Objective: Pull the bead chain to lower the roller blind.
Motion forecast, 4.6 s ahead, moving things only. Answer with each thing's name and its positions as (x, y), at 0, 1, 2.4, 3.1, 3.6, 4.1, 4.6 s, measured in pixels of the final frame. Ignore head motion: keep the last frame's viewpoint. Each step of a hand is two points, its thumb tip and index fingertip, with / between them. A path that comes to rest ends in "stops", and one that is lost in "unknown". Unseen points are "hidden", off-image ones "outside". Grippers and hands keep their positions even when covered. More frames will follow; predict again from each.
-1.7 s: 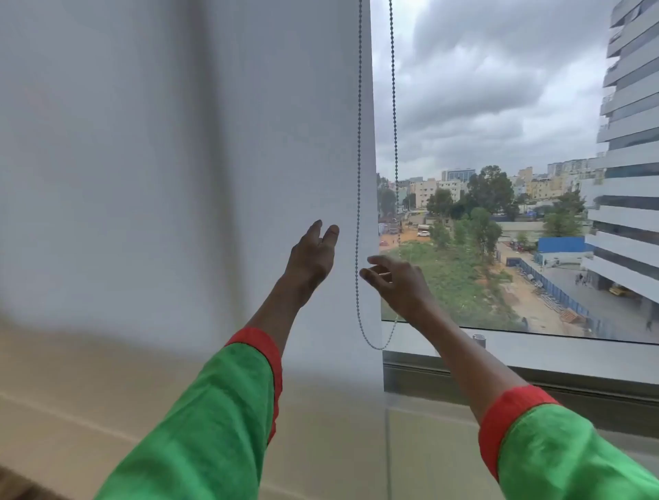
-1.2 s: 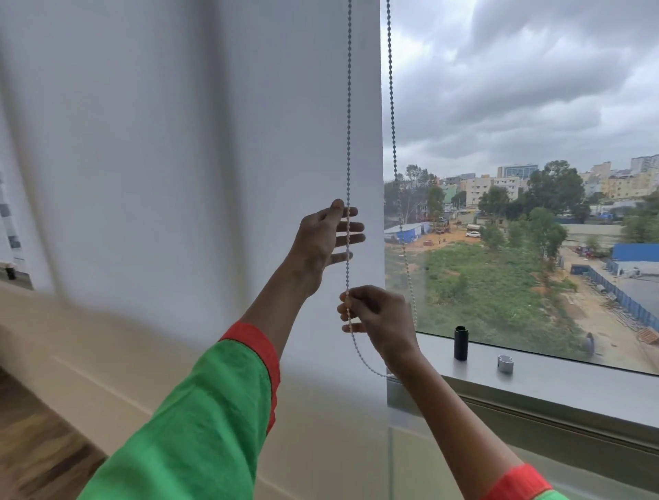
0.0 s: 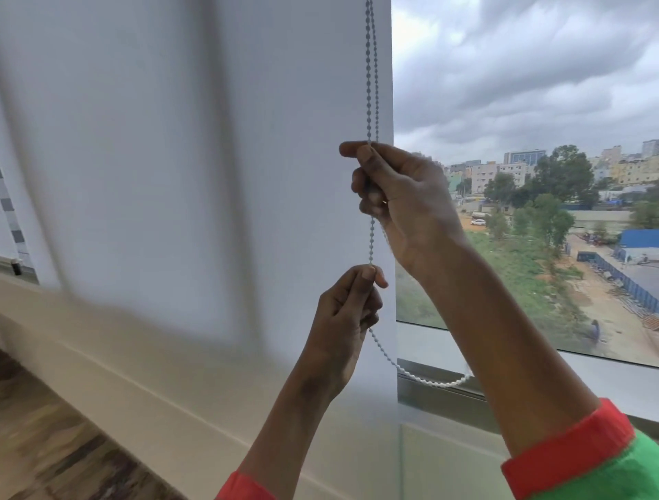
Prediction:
white bead chain: (372, 232) (350, 259) (339, 247) (350, 213) (360, 220) (337, 173) (354, 193)
white roller blind: (211, 227) (196, 229) (185, 200) (163, 181) (192, 176) (185, 154) (193, 144)
left hand: (375, 269)/(391, 289) (351, 182)/(371, 190) (338, 173)/(357, 178) (346, 265)/(367, 280) (329, 159)/(356, 155) (337, 189)/(358, 190) (357, 276)/(377, 281)
right hand: (366, 152)/(349, 151) (351, 291)/(332, 293) (353, 282)/(334, 285) (345, 174)/(323, 171) (360, 294)/(341, 294) (382, 271)/(345, 274) (349, 179)/(329, 178)

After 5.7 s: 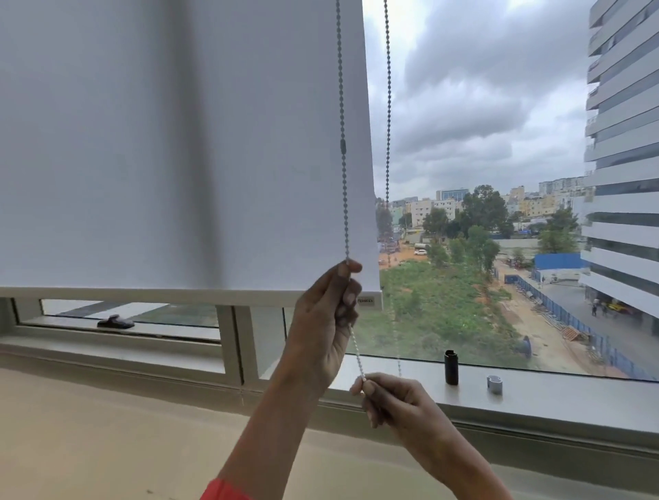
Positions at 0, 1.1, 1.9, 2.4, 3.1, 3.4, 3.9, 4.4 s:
white bead chain: (346, 237) (358, 233) (357, 227) (383, 204) (368, 224) (358, 216) (362, 206) (363, 226)
white roller blind: (185, 149) (180, 139) (159, 104) (158, 86) (173, 65) (167, 60) (163, 64) (185, 45)
left hand: (348, 271)/(366, 268) (328, 176)/(357, 172) (360, 266)/(378, 274) (364, 292)/(395, 305) (361, 170)/(386, 181) (358, 232)/(379, 245) (365, 263)/(387, 278) (357, 137)/(388, 139)
right hand: (365, 385)/(350, 395) (360, 277)/(343, 291) (362, 225)/(342, 210) (379, 225)/(358, 219) (375, 324)/(354, 323) (384, 301)/(360, 296) (360, 192)/(341, 197) (366, 301)/(352, 312)

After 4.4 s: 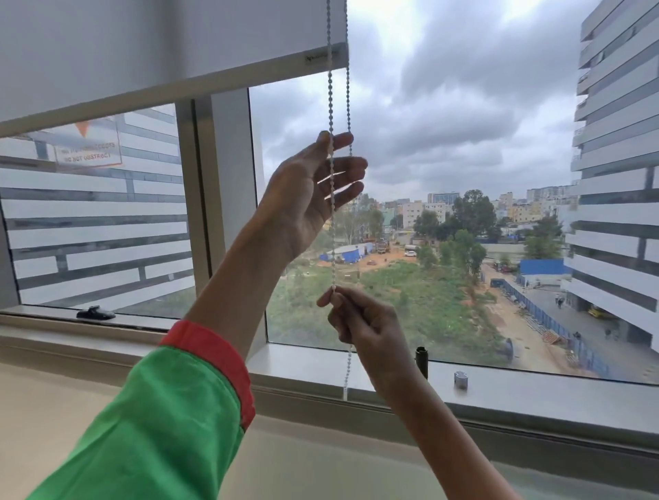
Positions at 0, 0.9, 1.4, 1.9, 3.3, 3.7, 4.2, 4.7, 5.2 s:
white bead chain: (333, 227) (343, 227) (346, 222) (326, 207) (325, 217) (330, 201) (338, 198) (342, 210) (331, 189)
white roller blind: (165, 52) (119, 19) (67, 12) outside hidden hidden hidden hidden hidden
left hand: (328, 143)/(357, 146) (348, 252)/(366, 255) (306, 172)/(344, 183) (323, 168)/(339, 170) (325, 199)/(343, 199) (332, 210)/(352, 213) (349, 270)/(367, 274) (326, 159)/(354, 162) (326, 146)/(346, 151)
right hand: (333, 297)/(319, 306) (340, 180)/(321, 180) (349, 259)/(332, 265) (348, 304)/(329, 312) (332, 349)/(318, 356) (354, 264)/(328, 280) (334, 190)/(315, 201) (341, 299)/(326, 316) (370, 242)/(342, 259)

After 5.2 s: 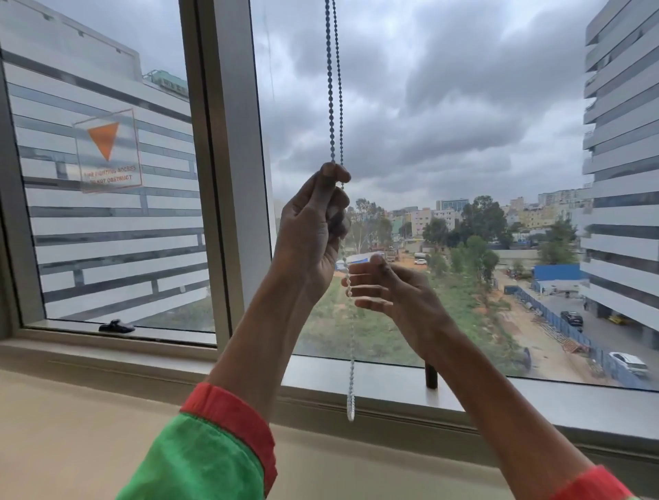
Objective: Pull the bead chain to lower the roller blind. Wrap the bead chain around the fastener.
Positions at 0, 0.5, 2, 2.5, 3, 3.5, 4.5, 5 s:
white bead chain: (338, 211) (352, 228) (346, 219) (352, 224) (340, 228) (344, 237) (336, 290) (347, 286)
left hand: (333, 174)/(351, 179) (357, 244)/(374, 255) (356, 316)/(364, 332) (320, 235)/(346, 236) (341, 178)/(361, 180) (348, 230)/(363, 245) (353, 366)/(363, 383) (357, 396)/(347, 357)
right hand: (375, 257)/(350, 273) (347, 168)/(328, 186) (346, 228)/(333, 240) (348, 262)/(337, 274) (340, 264)/(327, 279) (358, 348)/(344, 359) (412, 363)/(415, 344) (424, 374)/(436, 365)

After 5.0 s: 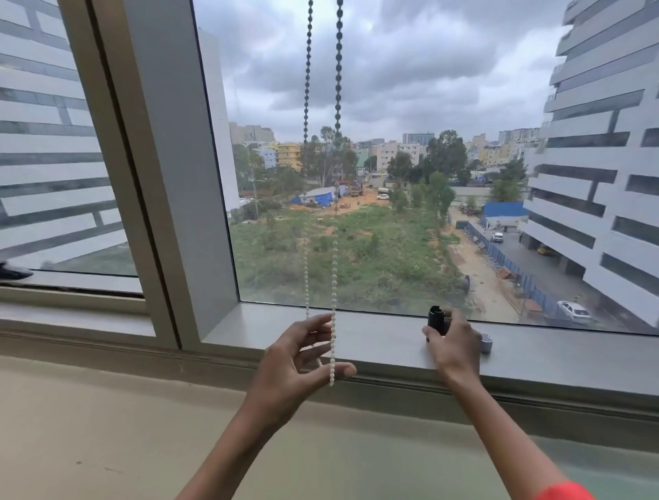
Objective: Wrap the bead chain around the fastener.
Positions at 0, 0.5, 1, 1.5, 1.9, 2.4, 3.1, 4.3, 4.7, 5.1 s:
white bead chain: (336, 216) (348, 238) (360, 232) (380, 235) (358, 239) (360, 225) (346, 222) (379, 242) (390, 246) (433, 245)
black cylindrical chain weight: (437, 322) (316, 380) (327, 361) (361, 358) (373, 360) (374, 360) (357, 354) (364, 364) (372, 372) (377, 374)
small silver cap: (485, 343) (485, 343) (485, 343) (485, 343) (485, 343) (485, 343) (465, 329) (358, 328) (361, 328) (365, 323)
left hand: (353, 379)/(335, 320) (347, 392)/(339, 324) (355, 381)/(350, 337) (384, 377)/(386, 337) (391, 372)/(390, 342) (389, 376)/(386, 344) (376, 367)/(371, 337) (387, 374)/(388, 355) (386, 372)/(393, 353) (386, 369)/(397, 352)
right hand: (426, 328)/(440, 317) (320, 392)/(322, 370) (328, 376)/(328, 353) (366, 374)/(370, 350) (377, 379)/(373, 352) (394, 365)/(395, 342) (461, 332)/(459, 320) (372, 330)/(358, 312) (373, 323)/(361, 308) (379, 323)/(363, 302)

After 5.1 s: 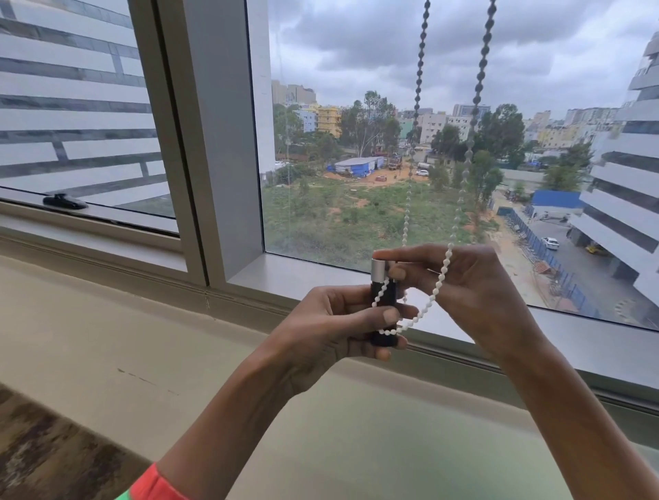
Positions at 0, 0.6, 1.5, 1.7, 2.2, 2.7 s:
white bead chain: (460, 201) (466, 193) (332, 187) (335, 188) (362, 216) (362, 212)
black cylindrical chain weight: (384, 313) (381, 306) (365, 327) (368, 338) (373, 373) (365, 396)
small silver cap: (380, 270) (376, 259) (366, 293) (369, 306) (375, 344) (370, 371)
left hand: (395, 315)/(407, 304) (383, 301)/(402, 289) (372, 326)/(365, 290) (371, 336)/(368, 303) (376, 373)/(370, 342) (367, 394)/(366, 368)
right hand: (394, 273)/(381, 251) (370, 338)/(368, 244) (358, 346)/(362, 281) (360, 362)/(363, 290) (370, 407)/(370, 326) (550, 318)/(522, 270)

